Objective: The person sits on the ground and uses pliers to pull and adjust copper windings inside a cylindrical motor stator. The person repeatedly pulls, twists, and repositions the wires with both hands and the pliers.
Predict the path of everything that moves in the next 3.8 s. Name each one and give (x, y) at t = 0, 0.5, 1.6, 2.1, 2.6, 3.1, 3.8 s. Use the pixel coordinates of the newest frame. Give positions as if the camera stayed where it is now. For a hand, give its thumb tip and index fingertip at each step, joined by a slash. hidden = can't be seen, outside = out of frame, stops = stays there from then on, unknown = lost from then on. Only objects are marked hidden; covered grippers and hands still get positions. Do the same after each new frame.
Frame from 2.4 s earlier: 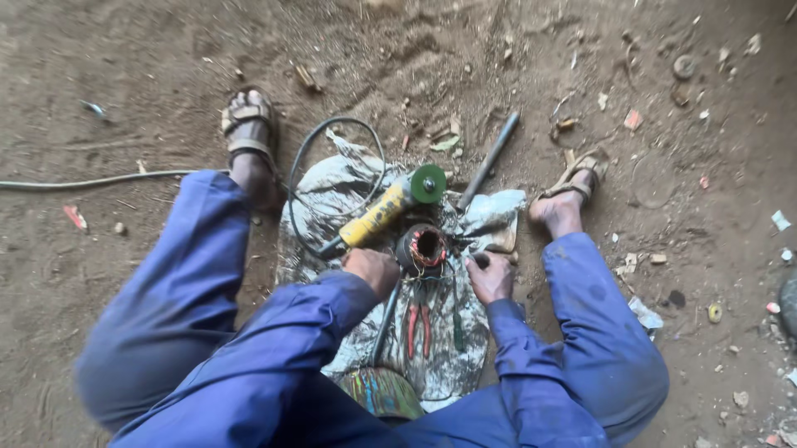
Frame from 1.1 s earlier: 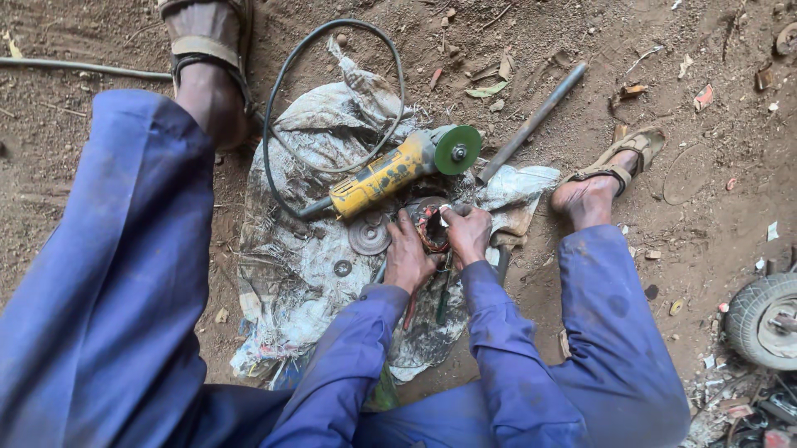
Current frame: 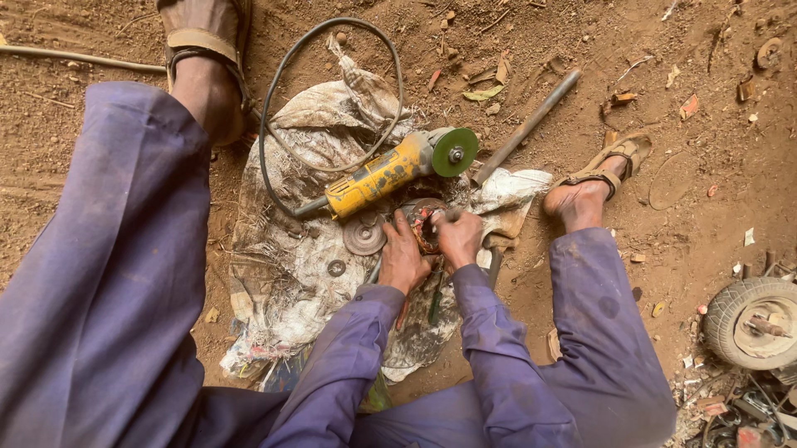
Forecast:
small white scrap of paper or cloth: hidden (452, 214) (430, 210) stops
left hand: (420, 261)/(393, 208) (427, 241)/(398, 217) (408, 210)/(412, 203) (406, 217)/(412, 205) (411, 218)/(412, 206) (409, 223)/(411, 208) (407, 223)/(407, 209)
right hand: (435, 220)/(434, 225) (451, 208)/(453, 211) (430, 214)/(433, 212) (433, 213)/(433, 214) (434, 214)/(437, 219) stops

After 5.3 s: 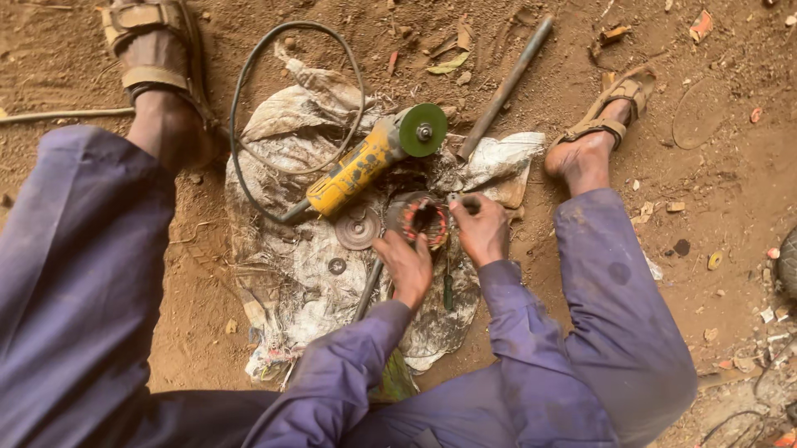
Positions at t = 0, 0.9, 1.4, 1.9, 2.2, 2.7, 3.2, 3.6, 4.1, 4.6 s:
small white scrap of paper or cloth: (453, 199) (451, 210) (436, 212) (430, 223) hidden hidden hidden hidden hidden hidden
left hand: (421, 238)/(403, 238) (404, 238)/(394, 230) (407, 243)/(398, 231) (415, 245)/(399, 232) stops
right hand: (454, 204)/(458, 208) (454, 212)/(456, 208) (441, 216)/(441, 218) (431, 223)/(433, 227) (432, 224)/(433, 227) (429, 218)/(431, 224) (432, 220)/(434, 232) (430, 214)/(432, 224) (429, 215)/(433, 225) (434, 222)/(434, 229)

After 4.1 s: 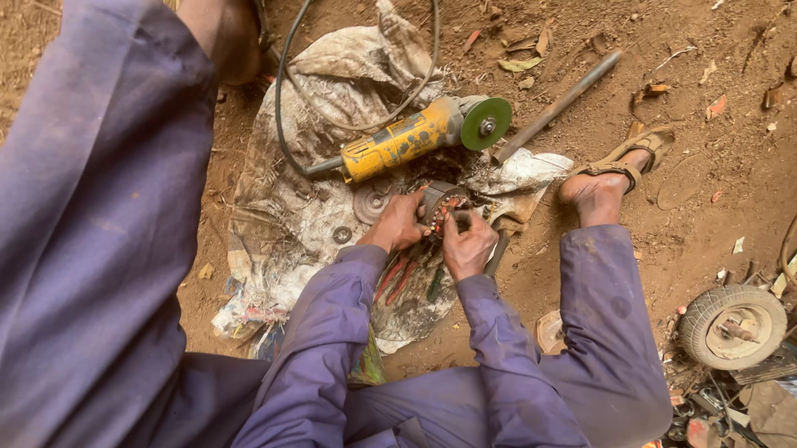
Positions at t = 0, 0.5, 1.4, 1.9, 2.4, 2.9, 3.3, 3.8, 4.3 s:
small white scrap of paper or cloth: hidden hidden hidden hidden hidden (448, 229) (473, 217) (456, 209) (450, 208)
left hand: (431, 233)/(415, 214) (432, 230)/(416, 211) (431, 232)/(416, 211) (426, 234)/(420, 212) (425, 232)/(420, 211) (419, 229)/(414, 212) (441, 215)/(435, 208) (417, 212)/(420, 213) (423, 214)/(422, 211)
right hand: (450, 207)/(450, 218) (451, 215)/(449, 222) (447, 217)/(448, 220) (448, 218)/(449, 219) (447, 218)/(447, 221) (450, 226)/(449, 230) (469, 214)/(470, 222) (455, 203)/(455, 208) (453, 202)/(454, 213)

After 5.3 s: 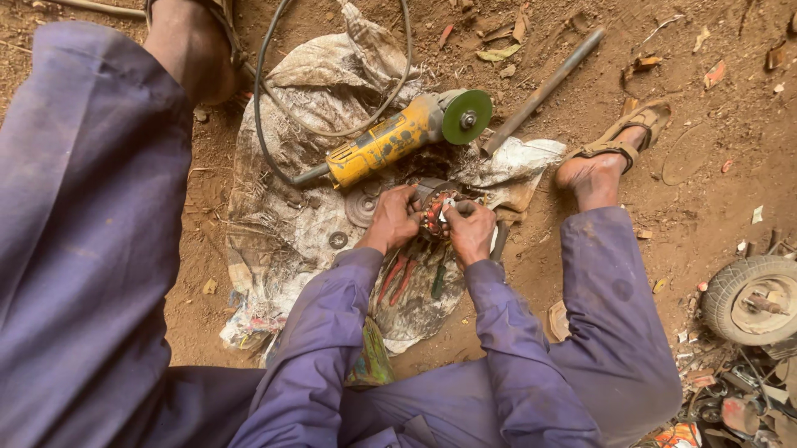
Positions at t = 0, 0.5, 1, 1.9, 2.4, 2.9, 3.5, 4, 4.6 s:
small white scrap of paper or cloth: (446, 209) (445, 206) (444, 209) (462, 201) (445, 205) (443, 207) stops
left hand: (416, 211)/(416, 207) (416, 213)/(414, 209) (419, 213)/(416, 204) (426, 200)/(435, 194) (422, 206)/(420, 194) stops
right hand: (444, 204)/(444, 210) (445, 203)/(444, 208) (445, 206)/(445, 214) (461, 200)/(460, 204) (444, 204)/(445, 208) (443, 205)/(445, 211) (443, 206)/(445, 215) stops

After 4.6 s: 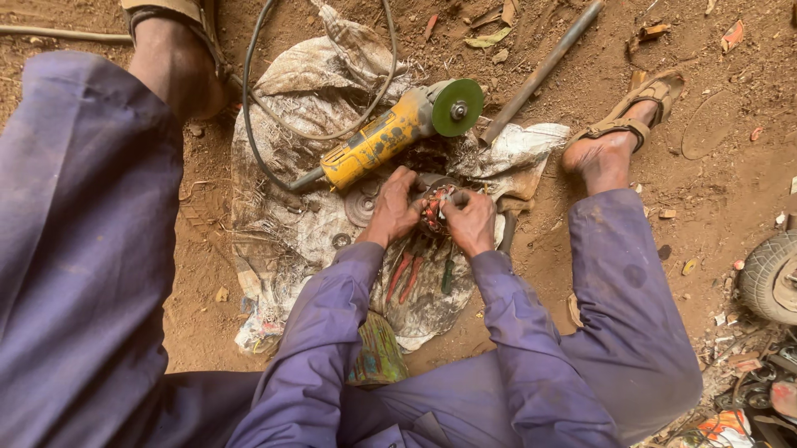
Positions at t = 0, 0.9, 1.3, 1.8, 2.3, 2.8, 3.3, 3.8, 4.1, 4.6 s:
small white scrap of paper or cloth: (443, 205) (465, 206) (466, 195) (464, 194) (470, 189) (456, 191) (438, 206) (438, 209) (436, 212) (486, 190)
left hand: (426, 202)/(419, 188) (431, 197)/(432, 190) (429, 200)/(429, 199) (432, 206)/(426, 195) (425, 196)/(420, 198) (411, 189)/(416, 193) (427, 199)/(423, 198) (430, 202)/(425, 200) (426, 196)/(424, 199) (422, 199)/(420, 189)
right hand: (447, 201)/(450, 212) (462, 205)/(467, 212) (464, 197)/(469, 204) (462, 193)/(466, 200) (467, 187)/(473, 192) (455, 190)/(456, 197) (438, 199)/(442, 202) (440, 199)/(444, 203) (439, 199)/(444, 209) (484, 185)/(485, 190)

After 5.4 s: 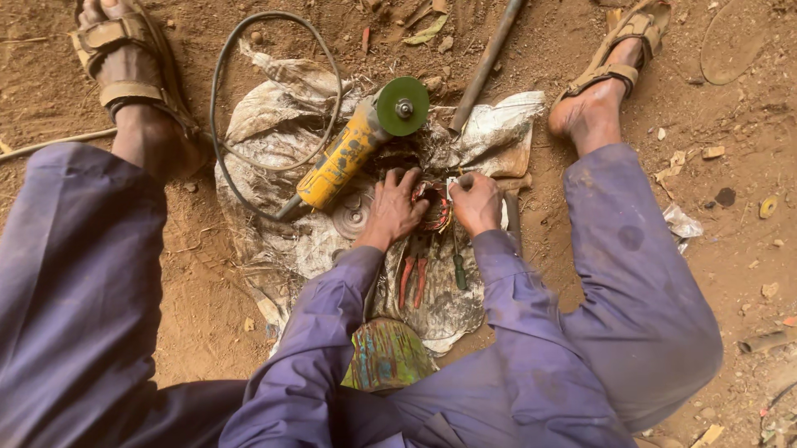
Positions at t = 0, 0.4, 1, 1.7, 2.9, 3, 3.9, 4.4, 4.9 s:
cylindrical motor stator with copper windings: (430, 205) (418, 193) (424, 184) stops
small white scrap of paper or cloth: (452, 185) (479, 164) (450, 184) hidden hidden hidden hidden hidden hidden
left hand: (424, 201)/(416, 166) (411, 199)/(379, 179) (419, 209)/(410, 201) (406, 198)/(407, 195) (423, 207)/(411, 195) (425, 208)/(414, 198) (420, 209)/(419, 203) (416, 203)/(414, 195) (405, 195)/(398, 179)
right hand: (449, 179)/(454, 183) (480, 163)/(479, 166) (452, 185)/(454, 188) (430, 201)/(437, 202) (440, 198)/(445, 199) (441, 199)/(445, 200) (441, 198)/(445, 200) (437, 199)/(439, 201) (434, 203)/(440, 203)

